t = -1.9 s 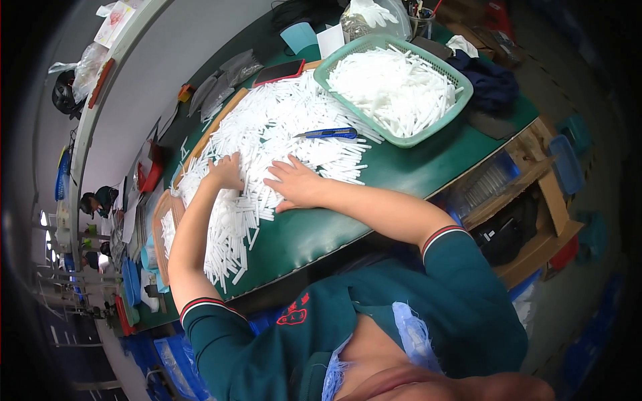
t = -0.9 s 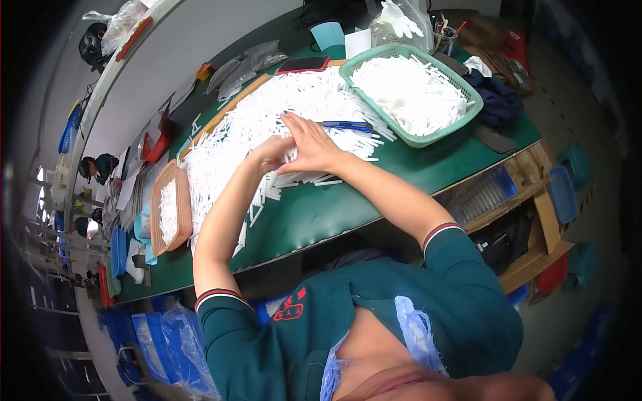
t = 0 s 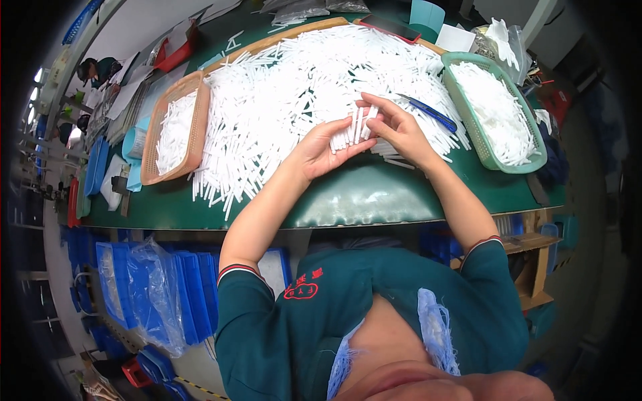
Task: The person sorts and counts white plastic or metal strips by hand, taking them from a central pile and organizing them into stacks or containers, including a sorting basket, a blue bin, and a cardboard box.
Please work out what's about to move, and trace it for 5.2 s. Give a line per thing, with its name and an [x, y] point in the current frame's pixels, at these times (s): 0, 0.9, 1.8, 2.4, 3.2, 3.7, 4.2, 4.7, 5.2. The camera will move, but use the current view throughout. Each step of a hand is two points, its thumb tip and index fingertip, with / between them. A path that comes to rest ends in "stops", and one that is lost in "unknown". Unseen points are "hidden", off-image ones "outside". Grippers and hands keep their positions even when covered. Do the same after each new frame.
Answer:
bunch of white plastic strips: [353, 128] [364, 160] [352, 148] [353, 144] [352, 145] [355, 145] [363, 150] stops
left hand: [350, 120]/[363, 118] [329, 121]/[385, 139] [304, 115]/[370, 124] [304, 109]/[374, 123] [303, 108]/[376, 121] [307, 109]/[375, 120] [314, 114]/[380, 132] stops
right hand: [367, 128]/[365, 92] [365, 164]/[350, 135] [376, 140]/[368, 121] [412, 116]/[411, 128] [398, 117]/[392, 124] [391, 146]/[382, 114] [359, 164]/[353, 129] [432, 118]/[403, 87] [396, 138]/[384, 96]

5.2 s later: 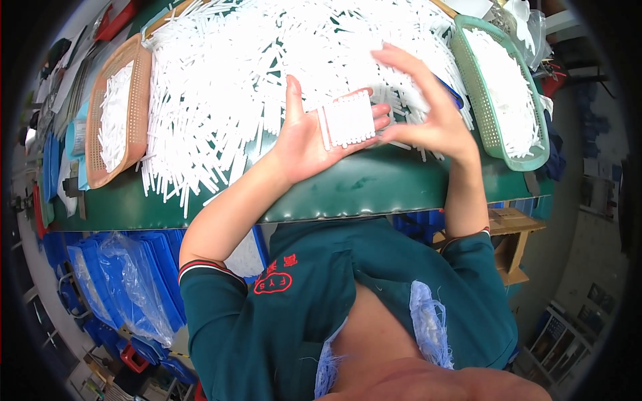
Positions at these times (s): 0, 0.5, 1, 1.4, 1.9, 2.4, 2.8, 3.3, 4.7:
right hand: [397, 115]/[386, 58] [389, 123]/[380, 65] [531, 99]/[470, 27] [354, 145]/[344, 86] [361, 139]/[346, 93] [557, 110]/[525, 55] [377, 139]/[374, 56] [348, 157]/[334, 90] [398, 74]/[371, 65]

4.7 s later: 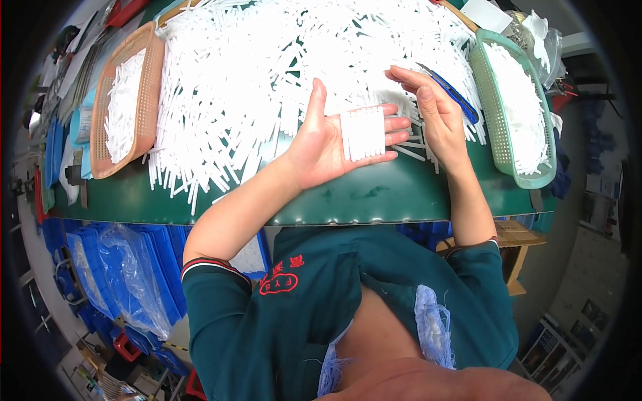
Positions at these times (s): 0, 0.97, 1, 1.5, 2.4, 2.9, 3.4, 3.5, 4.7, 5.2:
bunch of white plastic strips: [363, 133] [361, 131] [362, 131] [361, 130] [354, 113] [348, 108] [355, 118] [352, 114] [351, 112] [355, 116]
left hand: [311, 76]/[394, 110] [300, 76]/[391, 106] [300, 76]/[391, 106] [316, 79]/[386, 98] [342, 87]/[369, 85] [335, 83]/[357, 82] [352, 93]/[376, 99] [346, 89]/[369, 95] [348, 94]/[369, 87] [358, 103]/[382, 96]
right hand: [421, 88]/[393, 75] [428, 86]/[399, 73] [428, 86]/[399, 73] [369, 142]/[367, 118] [379, 191]/[397, 175] [354, 135]/[349, 144] [354, 144]/[349, 153] [354, 169]/[354, 178] [356, 138]/[347, 148] [354, 144]/[353, 154]

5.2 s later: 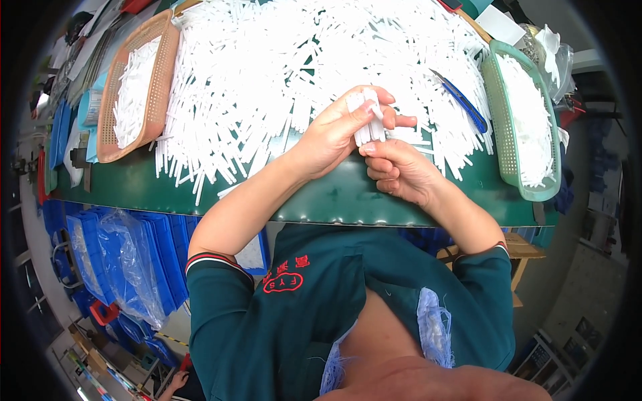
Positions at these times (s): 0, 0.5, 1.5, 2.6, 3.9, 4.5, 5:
bunch of white plastic strips: [367, 116] [360, 111] [377, 135] [375, 126] hidden hidden hidden
left hand: [371, 103]/[394, 98] [343, 76]/[374, 86] [330, 76]/[402, 114] [323, 70]/[397, 104] [206, 62]/[202, 46] [317, 61]/[287, 32] [283, 93]/[256, 31]
right hand: [364, 144]/[362, 154] [367, 221]/[371, 226] [381, 145]/[385, 86] [409, 108]/[406, 80] [373, 125]/[369, 84] [364, 134]/[366, 88] [350, 137]/[354, 86]

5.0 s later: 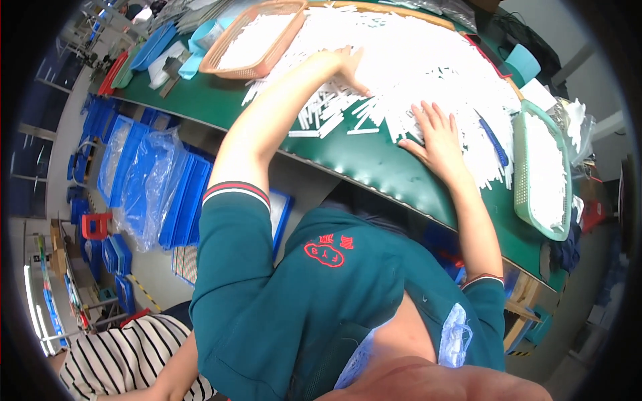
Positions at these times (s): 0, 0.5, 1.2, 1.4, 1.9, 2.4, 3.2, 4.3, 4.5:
bunch of white plastic strips: hidden hidden hidden hidden hidden hidden [420, 97] [395, 64] [360, 83]
left hand: [363, 98]/[359, 48] [374, 82]/[365, 53] [386, 65]/[383, 56] [388, 57]/[384, 50] [378, 48]/[372, 49] [401, 51]/[396, 54] [440, 95]/[438, 98] [407, 52]/[410, 54] [363, 62]/[370, 64]
right hand: [403, 143]/[417, 107] [369, 161]/[369, 126] [381, 120]/[384, 96] [362, 137]/[365, 105] [376, 90]/[397, 67] [385, 71]/[437, 52] [409, 101]/[446, 69] [381, 174]/[377, 138] [386, 189]/[382, 160]

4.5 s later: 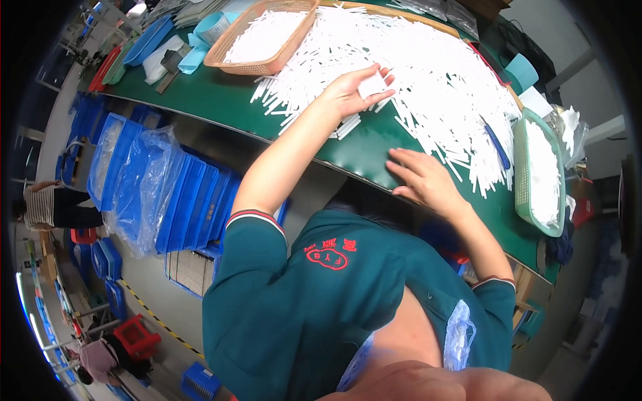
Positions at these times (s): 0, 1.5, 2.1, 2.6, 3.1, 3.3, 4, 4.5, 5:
bunch of white plastic strips: [372, 85] [427, 132] [427, 131] [431, 144] [431, 132] [430, 128] [434, 140] [434, 139] [438, 143]
left hand: [377, 65]/[382, 67] [435, 117]/[441, 122] [430, 111]/[443, 124] [427, 107]/[446, 130] [413, 88]/[449, 118] [411, 89]/[447, 116] [409, 90]/[451, 128] [405, 88]/[452, 130] [404, 91]/[453, 134]
right hand: [399, 191]/[396, 162] [444, 128]/[449, 112] [439, 134]/[449, 109] [436, 144]/[437, 121] [440, 160]/[459, 101] [439, 153]/[452, 106] [428, 146]/[447, 104] [447, 140]/[450, 110] [454, 133]/[447, 111]

